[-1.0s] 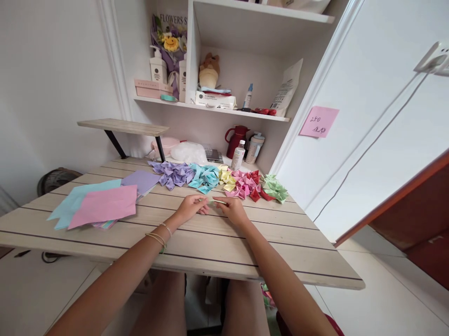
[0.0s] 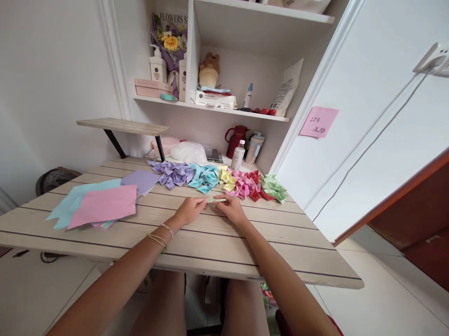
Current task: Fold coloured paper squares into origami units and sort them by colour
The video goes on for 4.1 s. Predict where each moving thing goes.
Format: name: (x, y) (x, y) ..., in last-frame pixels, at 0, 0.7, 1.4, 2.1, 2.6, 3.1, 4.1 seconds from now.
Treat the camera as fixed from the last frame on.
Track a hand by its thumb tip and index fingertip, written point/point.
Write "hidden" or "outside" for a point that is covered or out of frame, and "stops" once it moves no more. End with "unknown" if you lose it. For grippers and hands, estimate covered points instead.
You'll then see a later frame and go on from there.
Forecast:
right hand: (216, 203)/(214, 200) (216, 203)/(215, 202) (215, 201)/(219, 210) (212, 205)/(209, 198) (215, 201)/(211, 194) (217, 202)/(215, 199) (219, 201)/(217, 198)

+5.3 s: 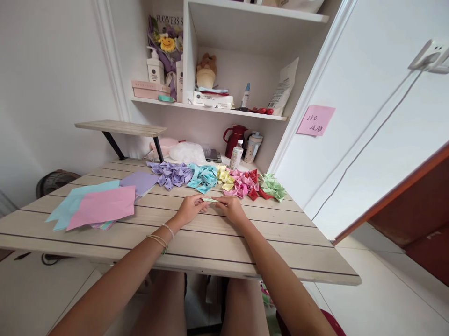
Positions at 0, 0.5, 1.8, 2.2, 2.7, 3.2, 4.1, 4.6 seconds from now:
light green origami paper: (210, 200) (210, 200) (207, 204) (207, 207) (211, 202) (209, 202) (206, 202) (273, 187)
left hand: (210, 205)/(210, 202) (211, 205)/(210, 204) (211, 208)/(209, 205) (209, 202)/(207, 204) (209, 202)/(208, 196) (209, 204)/(202, 201) (211, 211)/(208, 193) (181, 207)/(185, 190)
right hand: (215, 203)/(210, 201) (213, 204)/(208, 199) (211, 203)/(209, 201) (213, 204)/(211, 205) (214, 204)/(214, 203) (210, 208)/(210, 199) (216, 202)/(213, 203) (270, 186)/(269, 184)

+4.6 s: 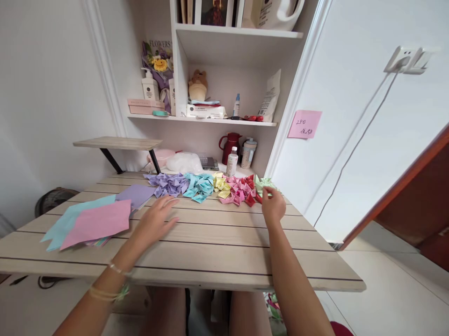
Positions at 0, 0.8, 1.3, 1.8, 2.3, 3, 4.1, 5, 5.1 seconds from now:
pink origami paper: (99, 222) (152, 211) (208, 208) (209, 208) (200, 211) (209, 206) (204, 212) (204, 208) (205, 208)
left hand: (176, 219)/(179, 201) (147, 219)/(145, 218) (203, 201)/(202, 200) (193, 201)/(196, 200) (197, 204)/(197, 200) (205, 210)/(206, 213) (204, 216)/(209, 205) (210, 220)/(201, 195) (210, 224)/(204, 196)
right hand: (264, 191)/(263, 189) (208, 220)/(208, 199) (220, 202)/(221, 208) (226, 205)/(220, 202) (214, 217)/(208, 207) (211, 217)/(211, 216) (213, 215)/(213, 215) (211, 211)/(212, 203) (210, 212)/(211, 202)

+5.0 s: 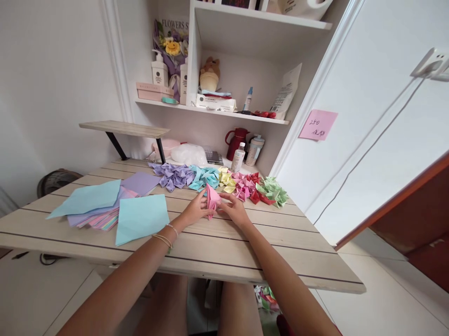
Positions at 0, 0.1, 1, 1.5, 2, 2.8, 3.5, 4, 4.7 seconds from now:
pink origami paper: (212, 201) (213, 201) (215, 209) (220, 206) (214, 203) (215, 199) (214, 201) (213, 199) (214, 203)
left hand: (216, 213)/(208, 187) (217, 216)/(211, 188) (215, 210)/(213, 193) (215, 206)/(215, 201) (210, 197)/(207, 199) (210, 199)/(208, 193) (216, 207)/(212, 198) (211, 200)/(210, 197) (214, 206)/(213, 199)
right hand: (219, 204)/(218, 196) (218, 205)/(217, 195) (216, 208)/(211, 201) (223, 203)/(221, 199) (223, 204)/(223, 205) (225, 201)/(226, 196) (225, 201)/(222, 199) (225, 200)/(222, 200) (219, 207)/(216, 201)

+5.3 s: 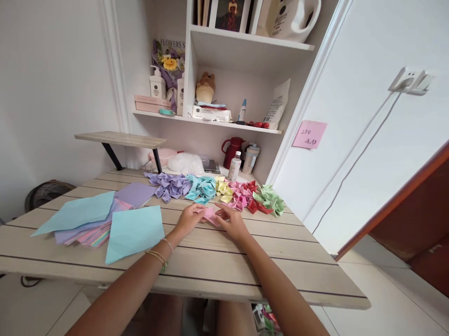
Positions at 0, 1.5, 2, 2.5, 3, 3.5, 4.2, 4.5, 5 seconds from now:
left hand: (208, 212)/(207, 208) (211, 216)/(209, 211) (210, 214)/(208, 214) (213, 219)/(212, 211) (211, 214)/(211, 211) (213, 219)/(210, 211) (212, 218)/(211, 220) (210, 217)/(210, 219) (211, 214)/(209, 206)
right hand: (215, 218)/(214, 206) (218, 216)/(211, 210) (218, 212)/(215, 214) (213, 220)/(211, 212) (214, 217)/(209, 213) (217, 217)/(214, 213) (215, 217)/(213, 218) (214, 219)/(212, 220) (217, 214)/(216, 216)

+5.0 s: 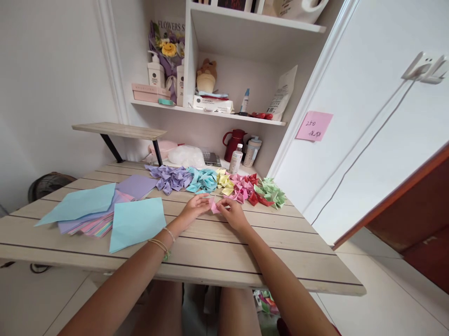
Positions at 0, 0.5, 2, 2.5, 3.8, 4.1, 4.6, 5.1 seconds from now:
pink origami paper: (215, 206) (208, 206) (252, 193) hidden hidden hidden hidden hidden
light blue paper square: (138, 222) (138, 222) (138, 222) (138, 221) (219, 207) (244, 197) (244, 198) (216, 199)
light blue paper square: hidden hidden hidden hidden (214, 216) (215, 218) (205, 263) (205, 263)
left hand: (212, 206)/(210, 198) (214, 211)/(210, 206) (213, 211)/(212, 208) (179, 205)/(172, 192) (207, 205)/(203, 195) (209, 212)/(204, 200) (205, 198)/(214, 209) (206, 201)/(206, 197)
right hand: (218, 206)/(217, 208) (214, 210)/(213, 206) (248, 195)/(255, 183) (239, 198)/(243, 188) (235, 196)/(235, 198) (254, 189)/(250, 189) (245, 190)/(240, 191) (230, 201)/(229, 198)

